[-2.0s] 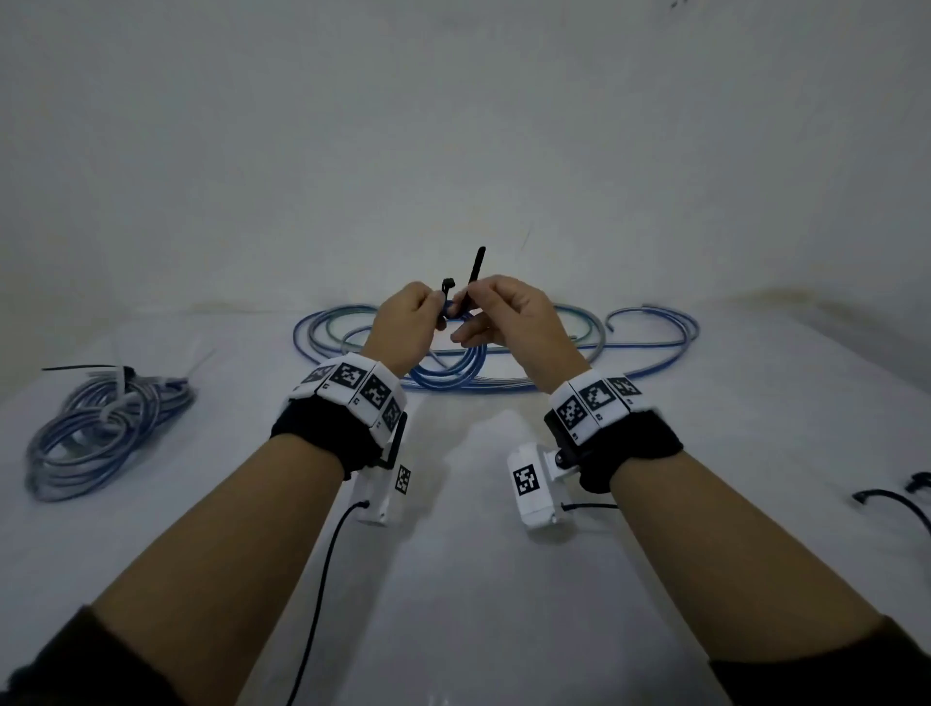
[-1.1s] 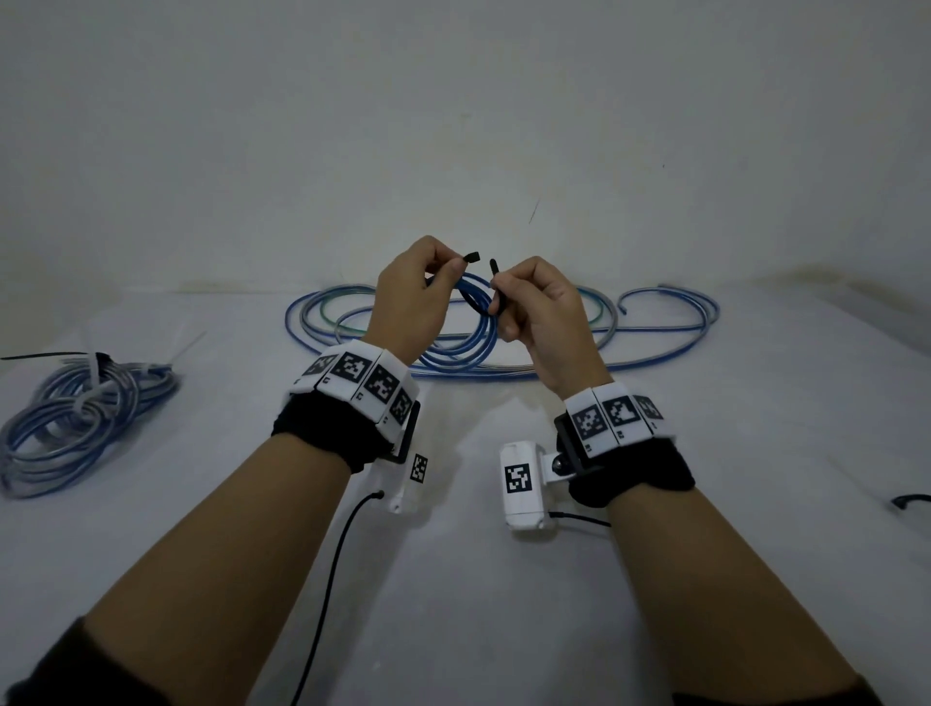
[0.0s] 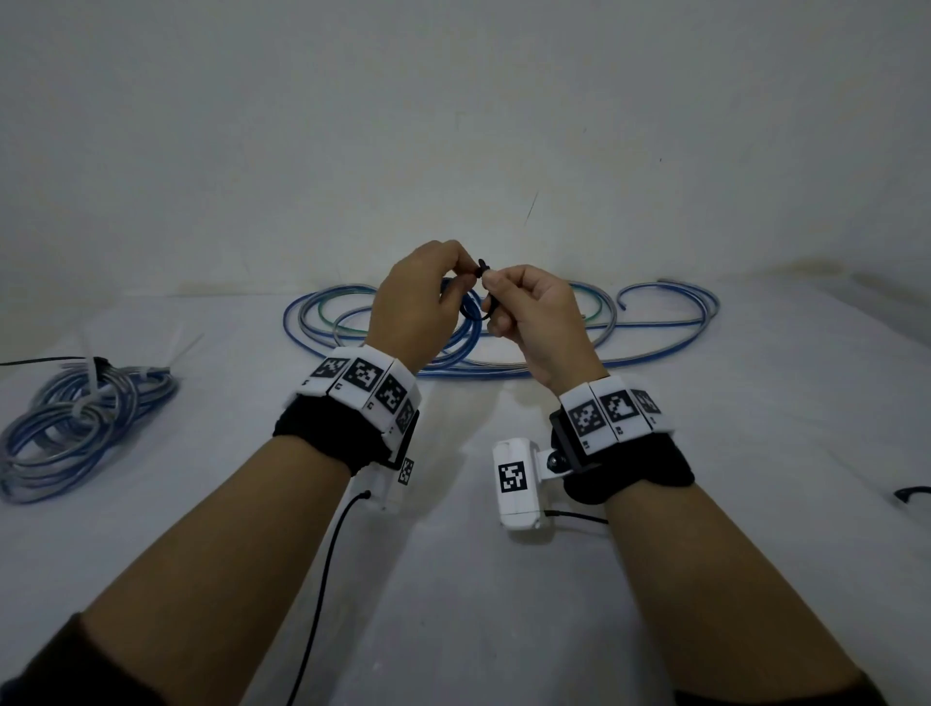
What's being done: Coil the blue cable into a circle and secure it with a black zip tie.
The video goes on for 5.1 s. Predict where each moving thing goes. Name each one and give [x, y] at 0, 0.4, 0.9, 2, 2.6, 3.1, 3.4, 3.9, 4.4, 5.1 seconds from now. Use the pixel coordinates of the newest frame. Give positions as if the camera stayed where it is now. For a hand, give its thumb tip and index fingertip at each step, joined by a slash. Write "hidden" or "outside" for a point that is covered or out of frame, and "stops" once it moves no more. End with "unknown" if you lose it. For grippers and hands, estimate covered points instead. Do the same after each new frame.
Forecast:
blue cable: [452, 329] [459, 339] [460, 360] [451, 362] [360, 320] [125, 373] outside [5, 489] stops
black zip tie: [486, 291] [493, 297] [509, 284] [474, 262] [341, 230] [119, 272] outside outside outside outside
left hand: [466, 270]/[472, 273] [478, 277]/[487, 278] [481, 288]/[487, 300] [457, 298]/[455, 301] [335, 260]/[365, 263] [86, 296]/[102, 303] outside outside [238, 255]/[243, 256] [404, 344]/[407, 334]
right hand: [488, 276]/[487, 284] [503, 271]/[499, 278] [505, 273]/[503, 284] [466, 269]/[465, 281] [352, 271]/[364, 273] [135, 325]/[155, 322] [7, 441]/[11, 444] [57, 441]/[88, 447] [399, 360]/[405, 352] [468, 339]/[462, 349]

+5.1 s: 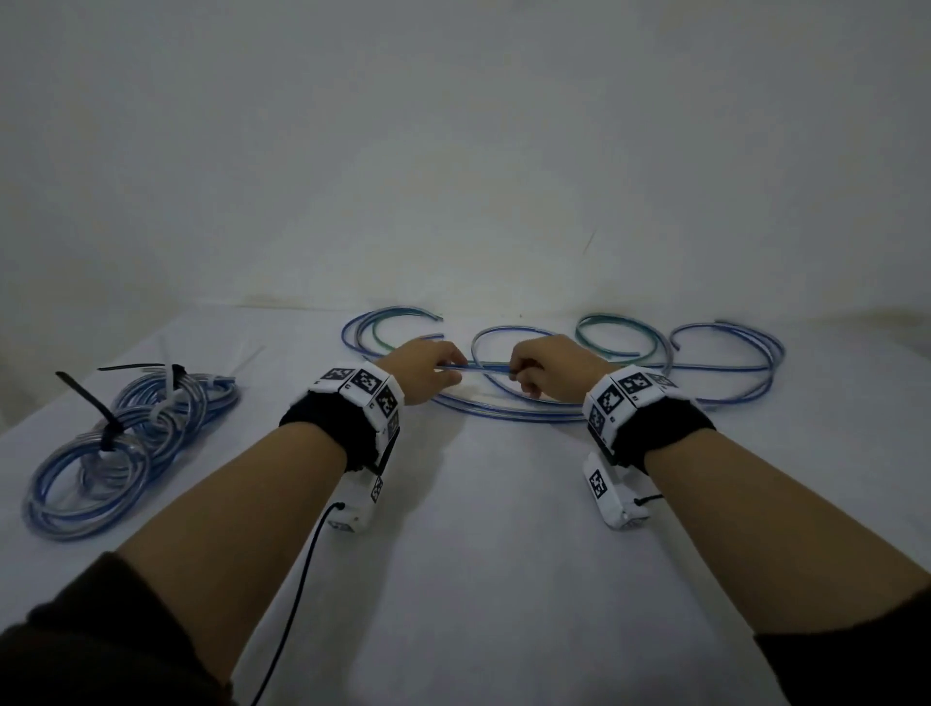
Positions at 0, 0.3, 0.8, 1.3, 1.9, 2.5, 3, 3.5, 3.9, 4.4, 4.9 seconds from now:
blue cable: [487, 365] [500, 294] [523, 262] [569, 214] [466, 290] [515, 335] [500, 299] [480, 272] [464, 287] [456, 299] [512, 330]
left hand: [458, 371]/[461, 362] [446, 324]/[442, 331] [493, 282]/[496, 291] [464, 315]/[486, 319] [478, 289]/[497, 297] [510, 317]/[489, 358] [457, 272]/[450, 298] [447, 236]/[458, 252] [460, 256]/[474, 269] [480, 298]/[486, 321] [505, 309]/[510, 355]
right hand: [522, 372]/[516, 381] [562, 293]/[547, 296] [562, 259]/[555, 264] [660, 259]/[645, 249] [513, 369]/[499, 364] [525, 320]/[516, 330] [603, 325]/[607, 321] [563, 325]/[545, 318] [560, 335]/[536, 345] [537, 338]/[539, 329] [535, 324]/[528, 313]

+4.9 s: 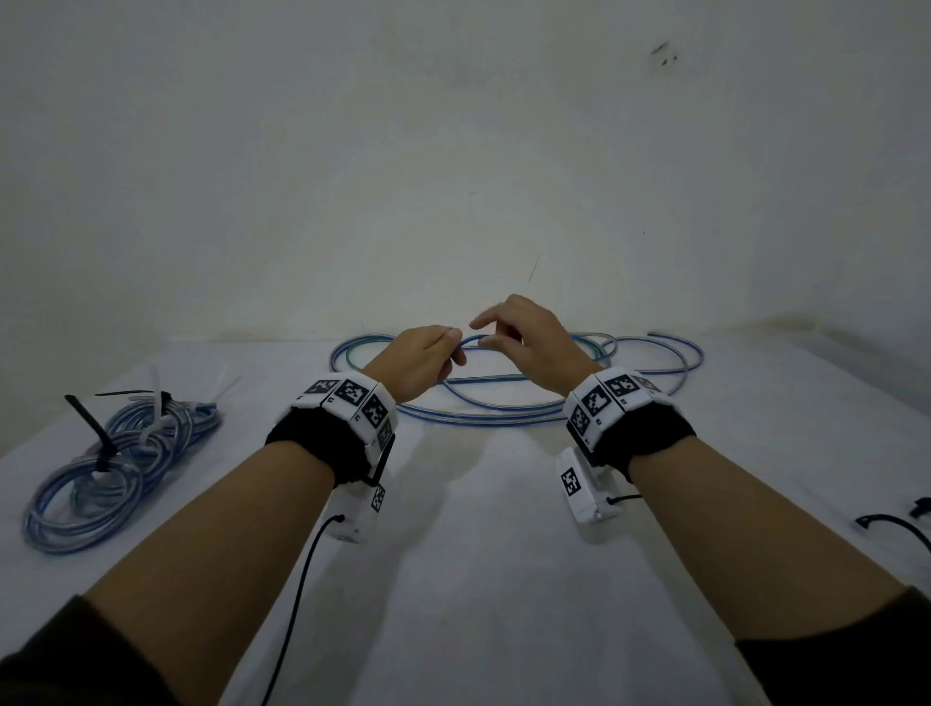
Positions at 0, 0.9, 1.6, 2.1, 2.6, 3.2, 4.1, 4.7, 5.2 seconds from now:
blue cable: [463, 344] [430, 320] [421, 293] [409, 283] [392, 280] [422, 330] [435, 351] [432, 329] [444, 325]
left hand: [456, 326]/[461, 363] [405, 284]/[404, 317] [387, 258]/[395, 287] [404, 250]/[411, 275] [420, 285]/[430, 306] [438, 325]/[433, 358] [427, 292]/[425, 332] [410, 295]/[422, 311] [430, 288]/[449, 304]
right hand: [481, 338]/[476, 329] [531, 324]/[531, 315] [541, 320]/[539, 315] [503, 318]/[486, 329] [467, 329]/[461, 341] [469, 345]/[461, 341] [497, 326]/[483, 339] [505, 371]/[479, 361] [457, 366]/[465, 369]

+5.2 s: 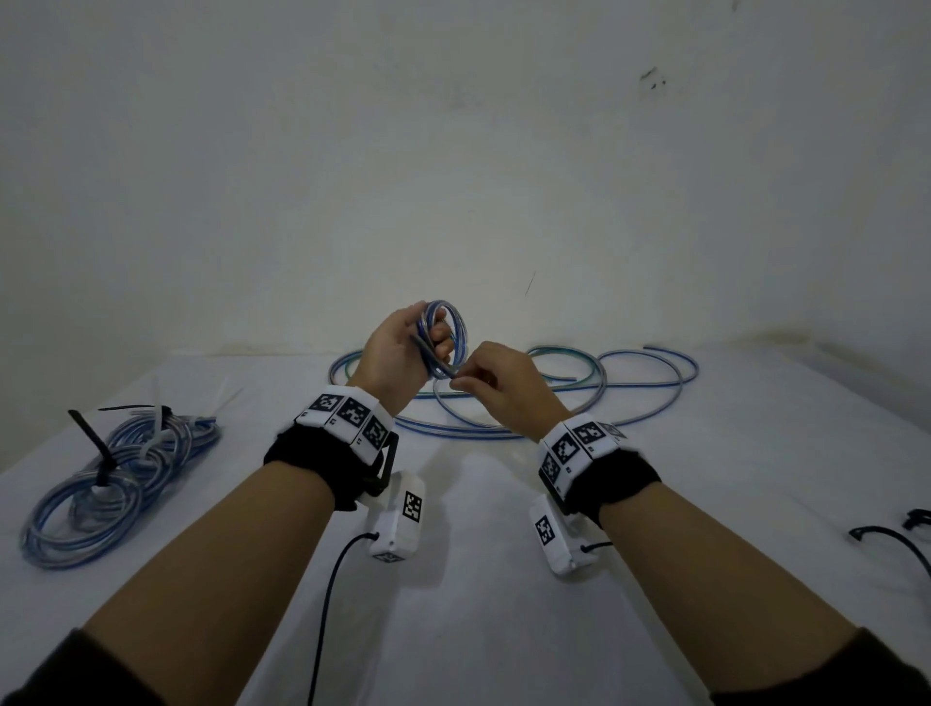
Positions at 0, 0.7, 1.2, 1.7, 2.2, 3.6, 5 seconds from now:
blue cable: [441, 339] [484, 355] [509, 388] [542, 390] [690, 383] [635, 389] [470, 364]
black zip tie: [900, 539] [900, 539] [900, 539] [900, 539] hidden [762, 376] [505, 334]
left hand: [427, 303]/[445, 319] [492, 344]/[485, 362] [508, 344]/[512, 361] [539, 331]/[545, 353] [674, 344]/[688, 369] [615, 341]/[626, 369] [463, 324]/[464, 323]
right hand: [454, 379]/[462, 382] [505, 331]/[483, 311] [520, 345]/[510, 336] [547, 341]/[550, 346] [706, 337]/[710, 346] [732, 387]/[728, 381] [493, 356]/[492, 350]

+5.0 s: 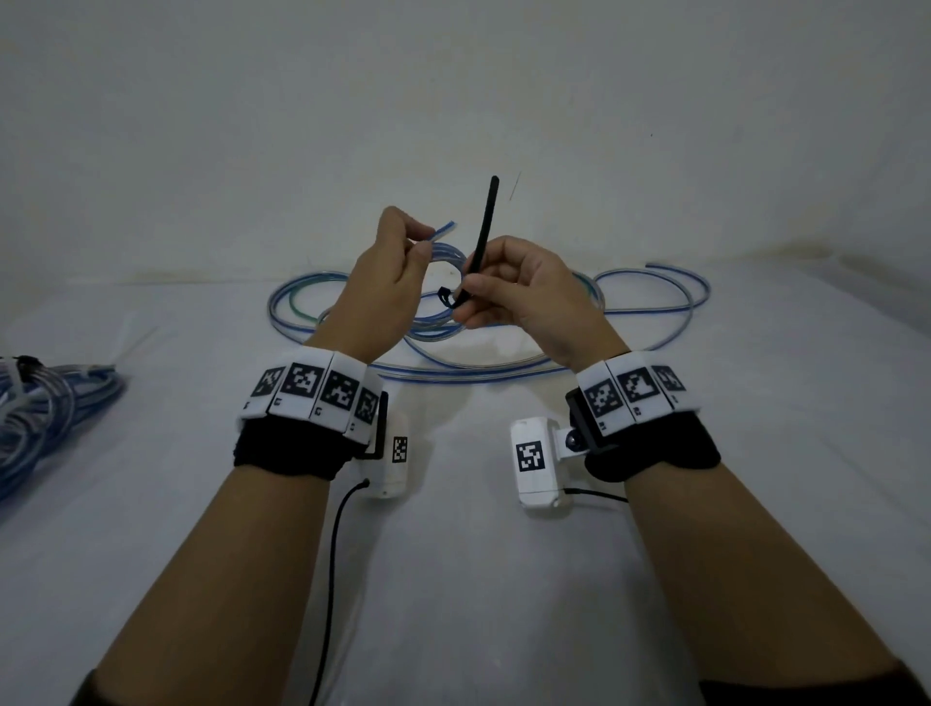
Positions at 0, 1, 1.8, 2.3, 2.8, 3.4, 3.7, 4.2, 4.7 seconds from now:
blue cable: [436, 291] [428, 298] [425, 287] [428, 289] [440, 294] [439, 323] [427, 315] [445, 323] [443, 316]
black zip tie: [482, 245] [485, 238] [482, 263] [462, 279] [465, 282] [481, 276] [460, 254] [473, 251] [465, 223]
left hand: [424, 235]/[427, 235] [427, 251]/[428, 253] [427, 248]/[428, 232] [438, 254]/[439, 241] [447, 260]/[446, 250] [460, 285]/[471, 278] [443, 269]/[456, 254] [458, 274]/[468, 269] [453, 257]/[457, 254]
right hand: [467, 280]/[465, 271] [475, 255]/[454, 265] [487, 231]/[482, 260] [469, 257]/[466, 273] [476, 252]/[468, 242] [489, 235]/[494, 242] [458, 230]/[456, 245] [464, 233]/[466, 251] [455, 220]/[464, 224]

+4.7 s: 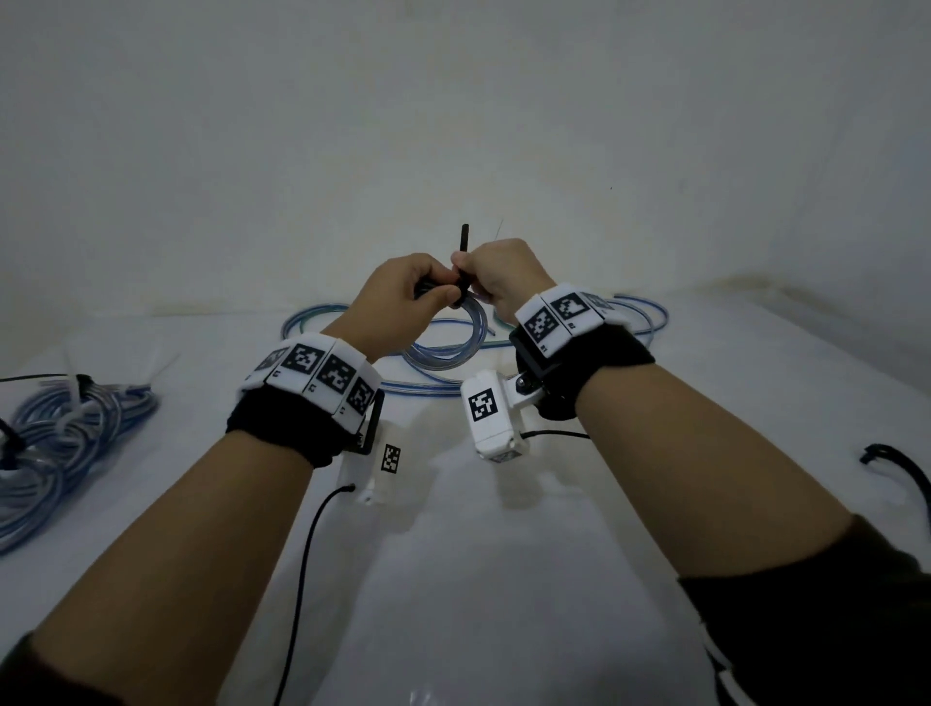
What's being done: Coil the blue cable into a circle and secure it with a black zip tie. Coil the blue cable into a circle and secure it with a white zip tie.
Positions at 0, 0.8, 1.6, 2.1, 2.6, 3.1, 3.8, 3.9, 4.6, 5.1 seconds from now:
blue cable: [447, 330] [365, 323] [141, 345] [170, 395] [184, 397] [197, 399] stops
black zip tie: [463, 262] [339, 249] [141, 283] [148, 346] [183, 345] [218, 344] stops
blue cable: hidden hidden hidden [304, 364] [304, 364] [355, 328] [432, 228] [441, 219] [419, 251] [439, 303]
left hand: [451, 287]/[455, 285] [369, 282]/[380, 272] [146, 308]/[160, 315] [131, 278]/[147, 287] [308, 318]/[311, 318] [362, 355]/[370, 332] [392, 310]/[392, 322] [391, 303]/[395, 320] [398, 237]/[425, 242] [434, 285]/[434, 311]
right hand: [452, 259]/[460, 263] [385, 268]/[382, 289] [207, 327]/[210, 319] [208, 376]/[218, 376] [377, 393]/[403, 377] [431, 348]/[430, 353] [510, 228]/[503, 224] [520, 233]/[515, 230] [488, 298]/[480, 318] [448, 312]/[454, 311]

